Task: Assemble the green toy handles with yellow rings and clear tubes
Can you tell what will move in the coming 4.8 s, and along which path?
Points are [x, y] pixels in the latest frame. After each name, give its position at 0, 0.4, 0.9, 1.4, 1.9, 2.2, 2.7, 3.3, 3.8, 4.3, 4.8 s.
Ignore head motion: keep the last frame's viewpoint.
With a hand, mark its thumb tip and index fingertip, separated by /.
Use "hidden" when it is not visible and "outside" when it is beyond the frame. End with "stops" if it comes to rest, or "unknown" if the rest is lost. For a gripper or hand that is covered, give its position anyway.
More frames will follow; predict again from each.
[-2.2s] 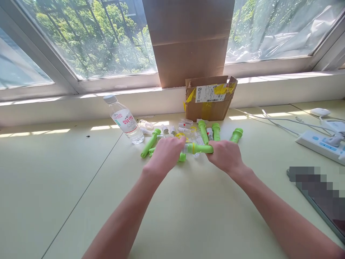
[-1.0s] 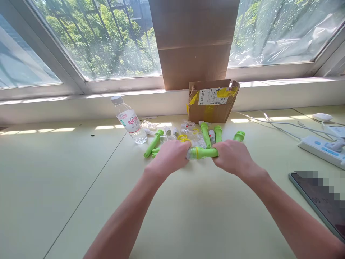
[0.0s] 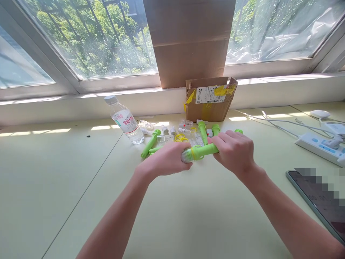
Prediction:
clear plastic tube: [186, 156] [188, 154] [186, 153] [187, 154] [191, 153] [187, 158] [189, 154] [194, 153] [192, 156] [191, 153] [192, 152]
left hand: [189, 164]/[185, 161] [182, 159]/[184, 156] [185, 162]/[181, 161] [200, 166]/[188, 162] [185, 152]/[186, 153] [194, 169]/[187, 168] [194, 163]/[188, 160] [185, 155]/[188, 154] [190, 165]/[185, 162] [186, 156]/[187, 155] [182, 152]/[187, 152]
right hand: [217, 140]/[220, 149] [220, 153]/[220, 156] [217, 143]/[219, 150] [219, 140]/[221, 148] [221, 156]/[222, 161] [216, 139]/[222, 148] [217, 141]/[220, 149] [219, 151]/[221, 156] [213, 142]/[220, 150] [217, 151]/[218, 157] [218, 152]/[220, 159]

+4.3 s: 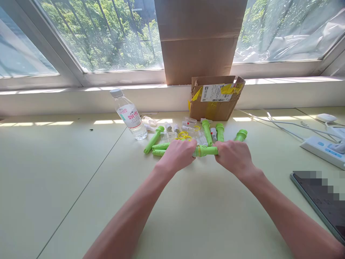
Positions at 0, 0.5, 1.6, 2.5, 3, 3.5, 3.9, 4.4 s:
green toy handle with yellow ring: [212, 150] [214, 150] [218, 145] [228, 136] [238, 131] [251, 132] [260, 132] [247, 137]
clear plastic tube: [195, 151] [196, 150] [193, 149] [203, 143] [210, 137] [238, 126] [262, 117] [244, 126]
left hand: [190, 153]/[191, 152] [186, 149]/[190, 149] [193, 146]/[200, 142] [194, 148]/[197, 142] [195, 147]/[194, 146] stops
right hand: [221, 150]/[222, 155] [222, 151]/[224, 158] [225, 143]/[224, 147] [231, 134]/[228, 134] [239, 131]/[238, 123] unknown

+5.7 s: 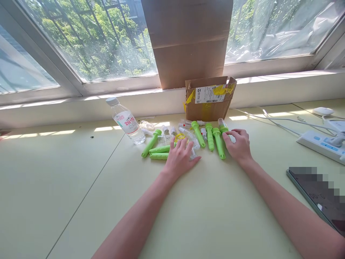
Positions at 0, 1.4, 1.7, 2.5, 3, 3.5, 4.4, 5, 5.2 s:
green toy handle: [219, 143] [219, 143] [219, 143] [219, 143] [219, 144] [221, 142] [223, 136] [212, 143] [212, 143]
yellow plastic ring: hidden hidden hidden hidden [178, 132] [176, 128] [183, 136] [185, 140] [185, 141]
left hand: [199, 156]/[193, 145] [199, 154]/[191, 143] [194, 149]/[187, 142] [192, 135]/[183, 146] [181, 133]/[184, 132] [174, 128]/[179, 128] [177, 136]/[184, 137] [179, 141]/[184, 143] [178, 140]/[184, 142]
right hand: [224, 135]/[224, 135] [222, 136]/[223, 138] [220, 137]/[222, 139] [218, 138]/[221, 141] [216, 140]/[220, 143] [219, 139]/[222, 142] [222, 135]/[224, 135] [210, 146]/[213, 144] [210, 146]/[212, 144]

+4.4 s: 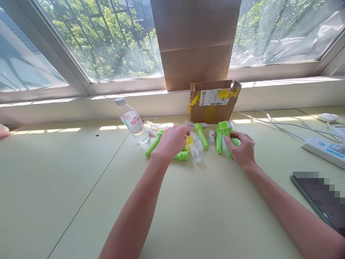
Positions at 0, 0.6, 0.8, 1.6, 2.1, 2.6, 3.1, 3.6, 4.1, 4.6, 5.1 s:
green toy handle: [227, 139] [215, 145] [215, 145] [203, 148] [211, 145] [212, 134] [211, 131] [213, 129] [211, 129] [212, 130] [213, 126]
yellow plastic ring: [188, 137] [189, 142] [190, 142] [190, 143] [191, 138] [196, 130] [196, 127] [197, 126] stops
left hand: [182, 137]/[188, 138] [184, 142]/[188, 144] [183, 141]/[188, 143] [187, 139]/[191, 142] [200, 141]/[198, 141] [203, 134]/[204, 128] [200, 133]/[196, 129] [202, 133]/[199, 127] [202, 134]/[198, 126] [202, 132]/[196, 126] [203, 129]/[195, 125]
right hand: [226, 138]/[228, 137] [214, 148]/[217, 146] [213, 148]/[215, 146] [204, 153]/[202, 147] [209, 149]/[208, 145] [212, 139]/[214, 140] [210, 136]/[212, 136] [211, 133]/[211, 134] [210, 134]/[210, 135] [211, 138]/[211, 132] [211, 131]/[210, 132]

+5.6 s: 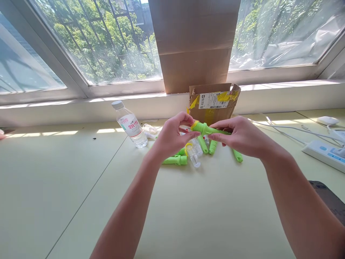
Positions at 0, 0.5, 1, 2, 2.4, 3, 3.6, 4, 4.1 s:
green toy handle: [212, 131] [212, 132] [212, 134] [209, 137] [210, 137] [212, 135] [218, 136] [216, 134] [216, 134]
left hand: [201, 133]/[195, 127] [203, 134]/[196, 129] [202, 134]/[195, 130] [201, 138]/[194, 135] [200, 137]/[194, 129] [203, 136]/[194, 131] [205, 132]/[196, 128] [204, 129]/[192, 125] [204, 129]/[192, 126]
right hand: [209, 136]/[208, 138] [208, 137]/[213, 143] [208, 137]/[213, 144] [208, 136]/[215, 147] [209, 133]/[208, 140] [210, 133]/[209, 138] [212, 130]/[210, 139] [207, 140]/[209, 134] [207, 140]/[210, 135]

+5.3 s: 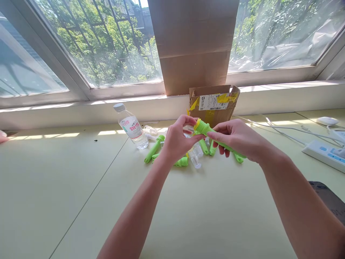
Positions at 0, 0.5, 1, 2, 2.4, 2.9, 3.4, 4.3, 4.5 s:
yellow plastic ring: [197, 125] [198, 123] [196, 128] [196, 127] [198, 127] [197, 130] [194, 130] [194, 131] [191, 132]
left hand: [208, 136]/[197, 125] [206, 133]/[196, 127] [203, 137]/[197, 126] [200, 136]/[195, 129] [203, 137]/[196, 129] [203, 140]/[195, 133] [203, 141]/[195, 130] [202, 140]/[193, 133] [200, 141]/[191, 133]
right hand: [208, 135]/[213, 143] [209, 137]/[214, 138] [206, 137]/[209, 142] [209, 136]/[211, 137] [210, 136]/[212, 139] [212, 141]/[213, 137] [208, 139]/[211, 141] [209, 139]/[211, 140] [206, 140]/[207, 142]

